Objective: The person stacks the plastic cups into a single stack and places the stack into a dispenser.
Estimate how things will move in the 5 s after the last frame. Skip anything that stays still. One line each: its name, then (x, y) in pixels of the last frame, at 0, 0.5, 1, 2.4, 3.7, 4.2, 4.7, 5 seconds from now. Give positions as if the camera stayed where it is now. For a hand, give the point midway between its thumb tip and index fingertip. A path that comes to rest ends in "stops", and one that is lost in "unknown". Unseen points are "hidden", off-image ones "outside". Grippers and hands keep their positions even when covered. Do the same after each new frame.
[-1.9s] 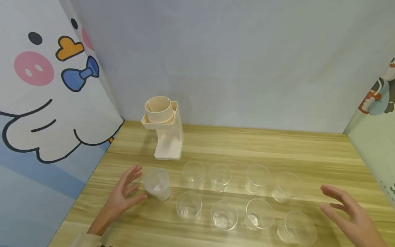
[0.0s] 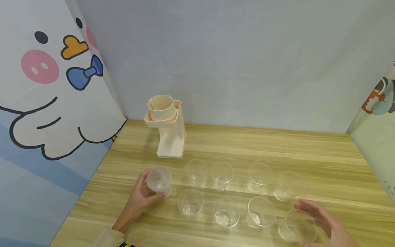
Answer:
clear plastic cup: (298, 226) (298, 223) (298, 220) (298, 210) (284, 201) (274, 198) (262, 192) (255, 189)
right hand: (294, 215) (291, 214) (291, 213) (291, 202) (278, 194) (268, 190) (256, 186) (249, 183)

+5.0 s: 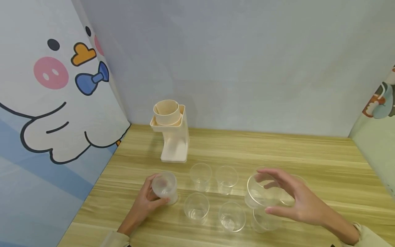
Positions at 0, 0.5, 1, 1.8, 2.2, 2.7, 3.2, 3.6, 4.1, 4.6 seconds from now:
clear plastic cup: (262, 191) (252, 189) (244, 185) (224, 183) (217, 182) (208, 179) (198, 175) (190, 173) (178, 171) (169, 170)
right hand: (256, 185) (245, 183) (236, 181) (218, 178) (211, 178) (202, 174) (193, 171) (186, 169) (175, 166) (166, 166)

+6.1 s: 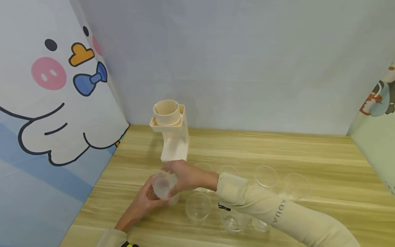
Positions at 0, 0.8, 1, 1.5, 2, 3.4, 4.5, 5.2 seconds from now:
right hand: (165, 180) (167, 177) (169, 175) (177, 167) (186, 162) (213, 168) (236, 170) (254, 174)

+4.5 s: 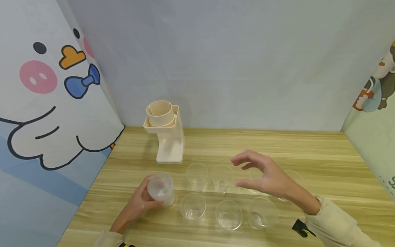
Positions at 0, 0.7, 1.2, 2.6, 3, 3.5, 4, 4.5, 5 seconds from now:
right hand: (229, 170) (247, 173) (258, 174) (279, 171) (283, 172) (284, 175) (284, 178) (284, 178) (290, 176)

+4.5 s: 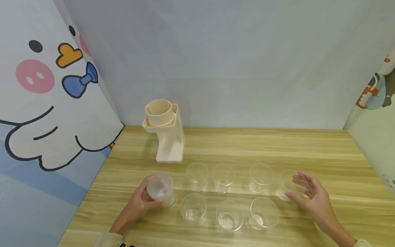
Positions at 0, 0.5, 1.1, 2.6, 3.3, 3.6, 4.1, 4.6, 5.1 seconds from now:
clear plastic cup: (291, 185) (298, 182) (301, 180) (285, 173) (271, 171) (266, 172) (256, 173) (247, 173) (238, 172)
right hand: (285, 178) (291, 176) (294, 174) (278, 166) (264, 165) (260, 165) (250, 165) (241, 166) (233, 164)

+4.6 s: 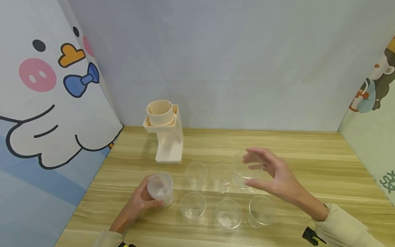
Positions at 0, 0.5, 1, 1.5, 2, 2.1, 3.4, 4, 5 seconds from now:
clear plastic cup: (247, 169) (239, 169) (228, 167) (219, 168) (210, 168) (207, 168) (189, 171) (177, 170) (157, 174)
right hand: (241, 163) (233, 162) (224, 162) (215, 161) (206, 162) (204, 163) (186, 165) (175, 163) (157, 168)

